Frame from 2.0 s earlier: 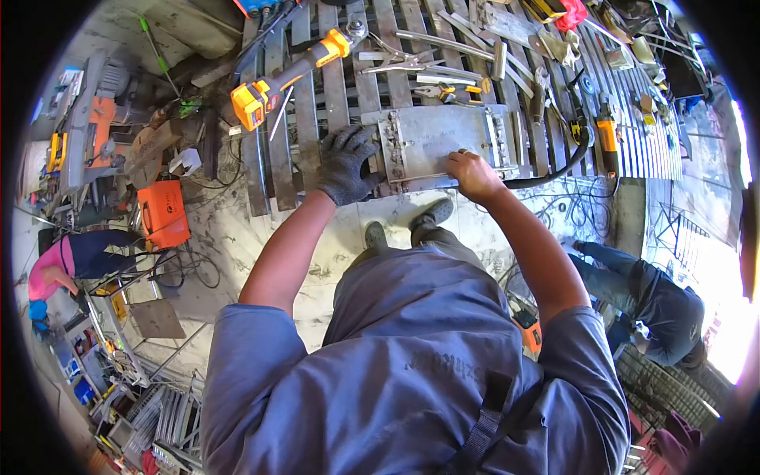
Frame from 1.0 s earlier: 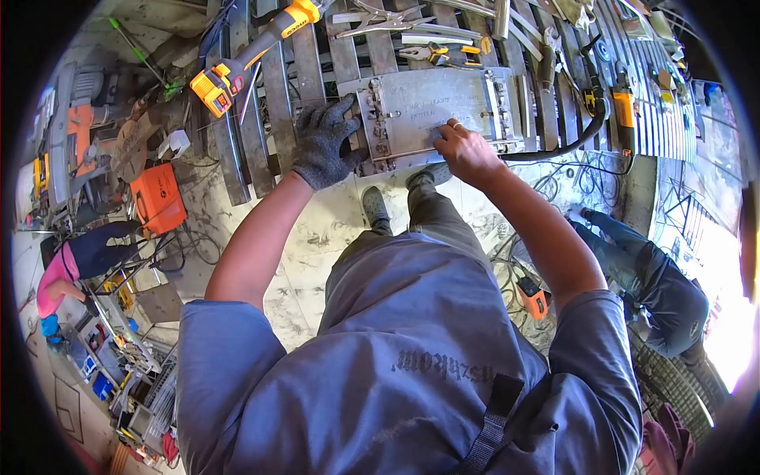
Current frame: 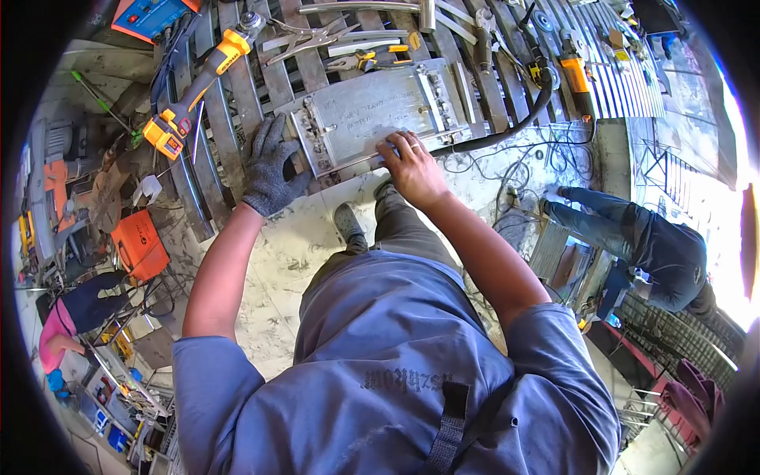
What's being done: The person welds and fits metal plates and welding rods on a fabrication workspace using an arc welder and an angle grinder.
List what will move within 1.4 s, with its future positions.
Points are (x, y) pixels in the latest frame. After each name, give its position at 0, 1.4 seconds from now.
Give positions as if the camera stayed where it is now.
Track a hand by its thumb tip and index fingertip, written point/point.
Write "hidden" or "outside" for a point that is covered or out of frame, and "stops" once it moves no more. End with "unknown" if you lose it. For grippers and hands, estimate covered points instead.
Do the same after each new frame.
left hand: (304, 171)/(298, 143) (350, 211)/(320, 201)
right hand: (388, 163)/(380, 145) outside

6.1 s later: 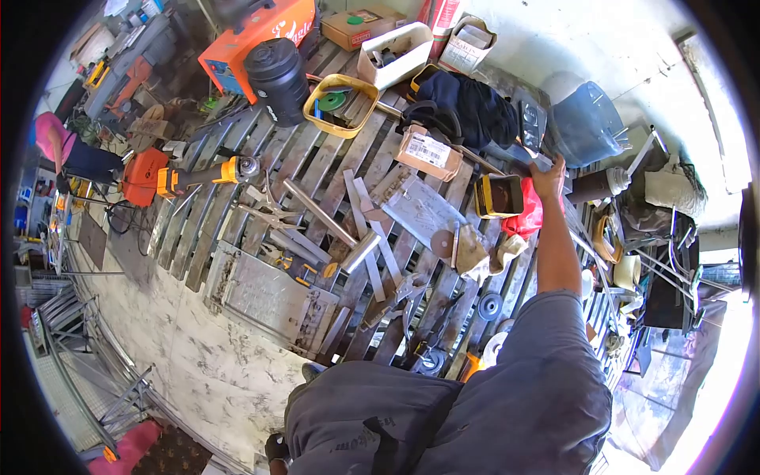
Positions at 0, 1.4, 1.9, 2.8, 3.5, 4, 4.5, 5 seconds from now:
left hand: (287, 435)/(281, 432) (204, 291)/(202, 278) (208, 286)/(215, 261) (208, 287)/(215, 268) stops
right hand: (530, 161)/(558, 151) (327, 361)/(330, 341) (247, 335)/(253, 317) (251, 330)/(251, 319) (251, 329)/(253, 324) (251, 331)/(252, 325) (248, 331)/(251, 326) (253, 336)/(253, 321)

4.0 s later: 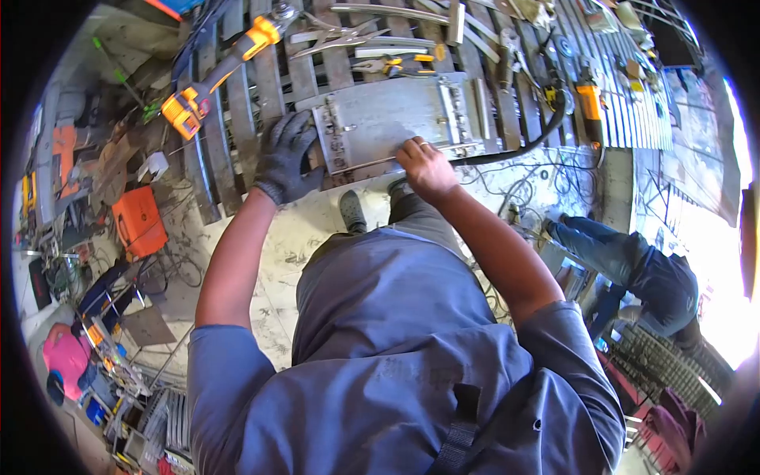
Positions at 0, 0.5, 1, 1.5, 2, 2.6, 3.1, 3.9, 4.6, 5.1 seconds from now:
thin steel rod: (401, 157) (405, 158) (403, 157) (403, 154) (403, 154) (403, 153) (397, 155) (472, 159) (482, 279) (503, 269)
left hand: (316, 166)/(314, 128) (321, 165)/(320, 129) (319, 168)/(319, 131) (289, 162)/(277, 144) (311, 160)/(304, 130) (314, 164)/(313, 136) (310, 156)/(315, 124) (318, 166)/(313, 130) (323, 134)/(308, 134) (309, 120)/(304, 115)
right hand: (406, 166)/(403, 159) (403, 169)/(403, 161) (412, 171)/(401, 154) (446, 202)/(444, 182) (468, 225)/(472, 209) (413, 161)/(409, 154) (414, 155)/(407, 155) (419, 165)/(420, 163) (469, 280)/(475, 282) (488, 261)/(497, 273)

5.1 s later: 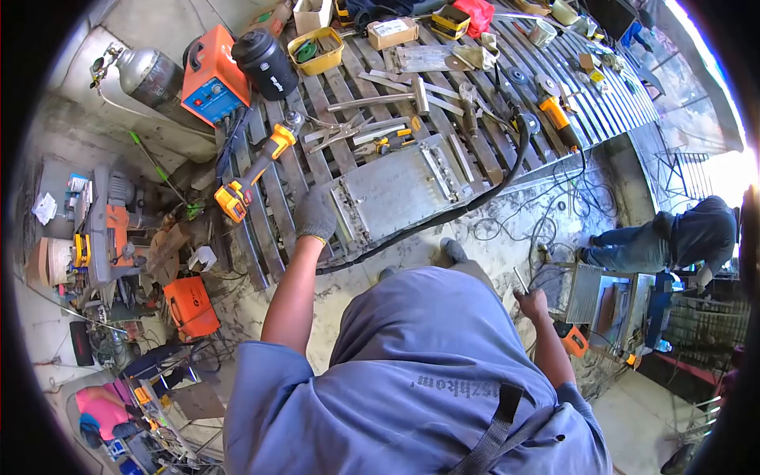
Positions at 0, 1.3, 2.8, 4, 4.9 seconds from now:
thin steel rod: (530, 296) (534, 262) (479, 170) (476, 166) (340, 249)
steel plate jig: (393, 192) (393, 192) (394, 201) (409, 187) (399, 191)
left hand: (329, 198)/(324, 195) (300, 186)/(293, 174) (374, 175)/(363, 179) (399, 153)/(387, 153) (353, 243)/(346, 251)
right hand: (512, 291)/(525, 301) (522, 258)/(535, 271) (472, 165)/(474, 167) (487, 169)/(476, 163) (508, 106)/(511, 95)

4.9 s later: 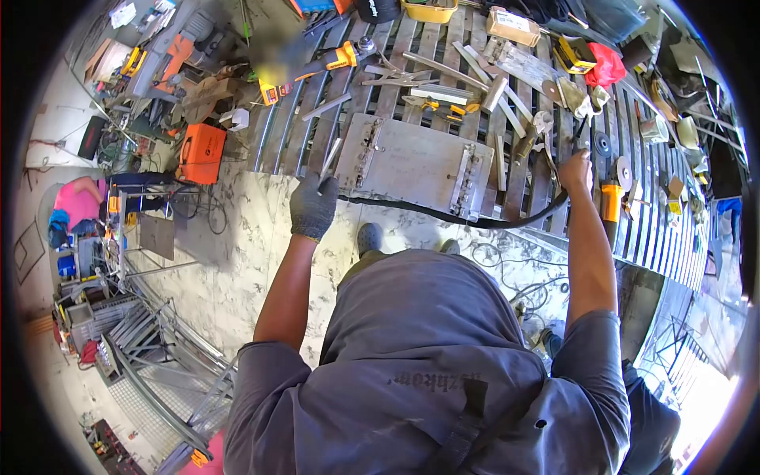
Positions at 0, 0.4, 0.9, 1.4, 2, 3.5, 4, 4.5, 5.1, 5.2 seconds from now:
thin steel rod: (323, 176) (332, 199) (363, 181) (366, 180) (365, 175) (348, 138) stops
black TIG welding torch: (578, 145) (596, 159) (476, 87) (405, 90) (444, 96) (579, 195) (488, 124) (416, 89) (384, 107) (384, 110)
left hand: (334, 177)/(325, 181) (365, 179)/(357, 171) (369, 168)/(365, 165) (377, 160)/(363, 156) (377, 154)/(364, 157) (310, 115)/(315, 108) (302, 117)/(305, 110) (350, 178)/(350, 176) (358, 188)/(355, 182) (361, 189)/(355, 181)
right hand: (572, 161)/(583, 155) (586, 177)/(612, 167) (506, 124)/(503, 71) (438, 102)/(420, 66) (470, 109)/(466, 82) (580, 239)/(612, 213) (496, 161)/(514, 133) (441, 107)/(440, 81) (404, 104)/(392, 91) (402, 106)/(390, 94)

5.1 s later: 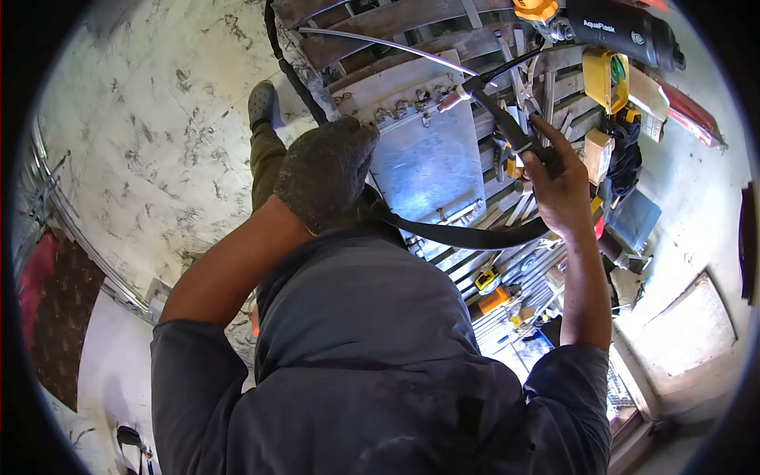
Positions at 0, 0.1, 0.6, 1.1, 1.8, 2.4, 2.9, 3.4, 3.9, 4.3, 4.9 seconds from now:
left hand: (366, 155)/(368, 140) (367, 159)/(369, 138) (368, 168)/(375, 141) (364, 170)/(375, 140) (363, 165)/(375, 137) (362, 169)/(377, 136) (365, 165)/(376, 140) (363, 166)/(374, 138) (363, 165)/(374, 137) (367, 168)/(373, 140) (366, 176)/(373, 137)

